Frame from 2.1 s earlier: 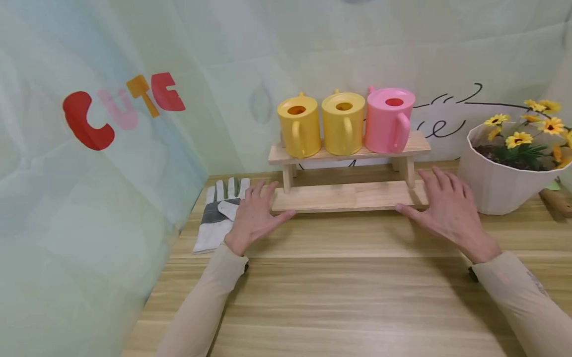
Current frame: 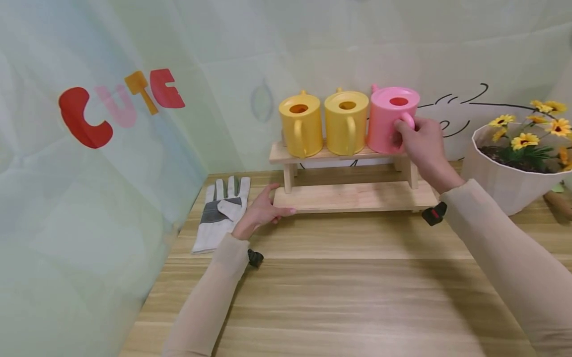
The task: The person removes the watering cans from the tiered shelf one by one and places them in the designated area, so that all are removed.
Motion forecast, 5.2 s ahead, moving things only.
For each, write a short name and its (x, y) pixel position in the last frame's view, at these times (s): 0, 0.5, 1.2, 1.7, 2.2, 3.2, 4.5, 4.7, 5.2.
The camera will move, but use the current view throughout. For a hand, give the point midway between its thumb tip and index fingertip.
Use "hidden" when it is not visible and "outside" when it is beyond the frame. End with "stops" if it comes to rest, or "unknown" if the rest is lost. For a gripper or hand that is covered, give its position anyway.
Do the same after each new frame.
pink watering can: (391, 120) (391, 120) (395, 121) (399, 125) (405, 131) (425, 176) (430, 210) (428, 214) (425, 219)
right hand: (381, 122) (384, 127) (395, 130) (402, 136) (410, 145) (432, 191) (433, 226) (429, 229) (428, 234)

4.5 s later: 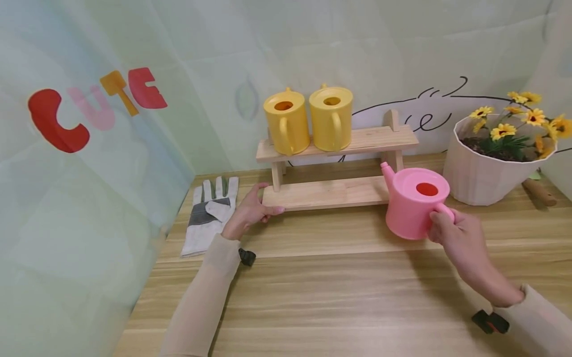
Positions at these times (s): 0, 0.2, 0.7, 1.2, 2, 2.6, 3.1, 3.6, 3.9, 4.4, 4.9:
pink watering can: (416, 203) (414, 207) (411, 212) (409, 215) (409, 220) (409, 223) (412, 225) (412, 224) (412, 225) (401, 235) (401, 235)
right hand: (419, 219) (416, 222) (414, 226) (414, 229) (413, 236) (414, 242) (413, 245) (409, 245) (413, 238) (427, 222) (417, 196)

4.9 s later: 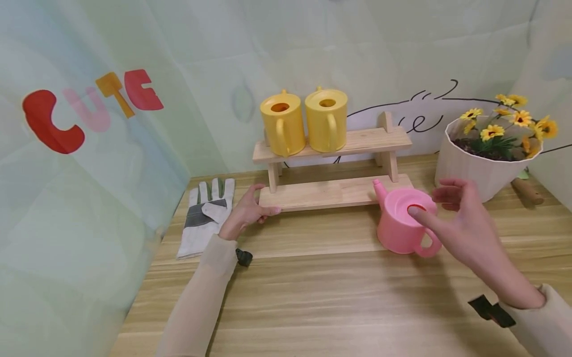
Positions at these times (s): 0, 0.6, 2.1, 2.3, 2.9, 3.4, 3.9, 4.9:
right hand: (411, 195) (373, 172) (325, 134) (321, 133) (313, 135) (312, 131) (314, 127) (320, 132)

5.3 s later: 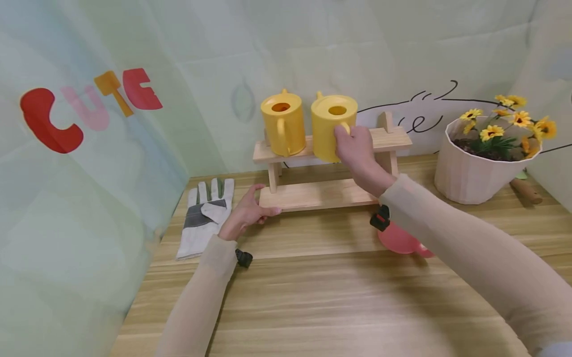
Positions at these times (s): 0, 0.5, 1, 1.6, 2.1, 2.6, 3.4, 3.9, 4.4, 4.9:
pale yellow watering can: (333, 128) (338, 138) (343, 158) (351, 183) (354, 200) (357, 212) (359, 223) stops
right hand: (327, 139) (335, 154) (341, 177) (349, 204) (352, 221) (353, 233) (356, 242) (354, 248) stops

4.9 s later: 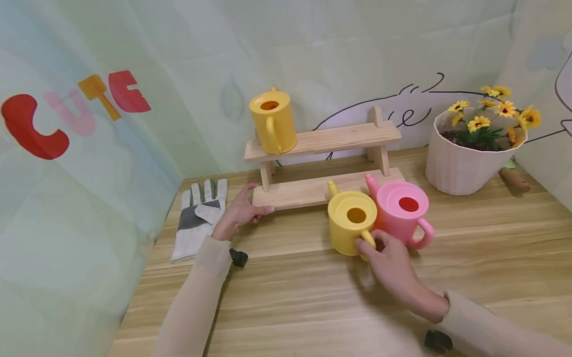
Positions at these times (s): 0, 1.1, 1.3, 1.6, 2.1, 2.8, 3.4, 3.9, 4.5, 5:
right hand: (346, 242) (368, 216) (369, 205) (360, 192) (335, 170) (291, 143) (269, 137) (259, 135) (254, 139) (252, 138)

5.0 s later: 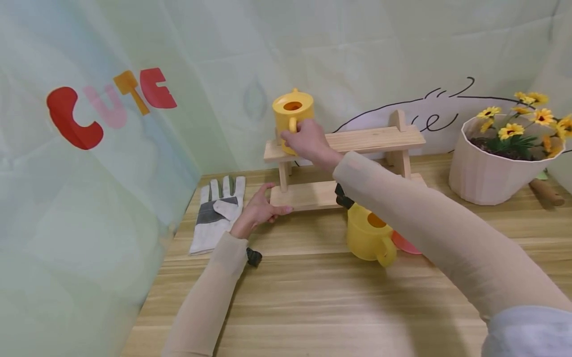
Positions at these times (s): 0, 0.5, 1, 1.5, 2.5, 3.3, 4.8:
golden yellow watering can: (293, 120) (293, 120) (296, 121) (293, 123) (292, 143) (304, 169) (314, 219)
right hand: (274, 138) (275, 131) (283, 130) (283, 133) (286, 159) (301, 188) (311, 240)

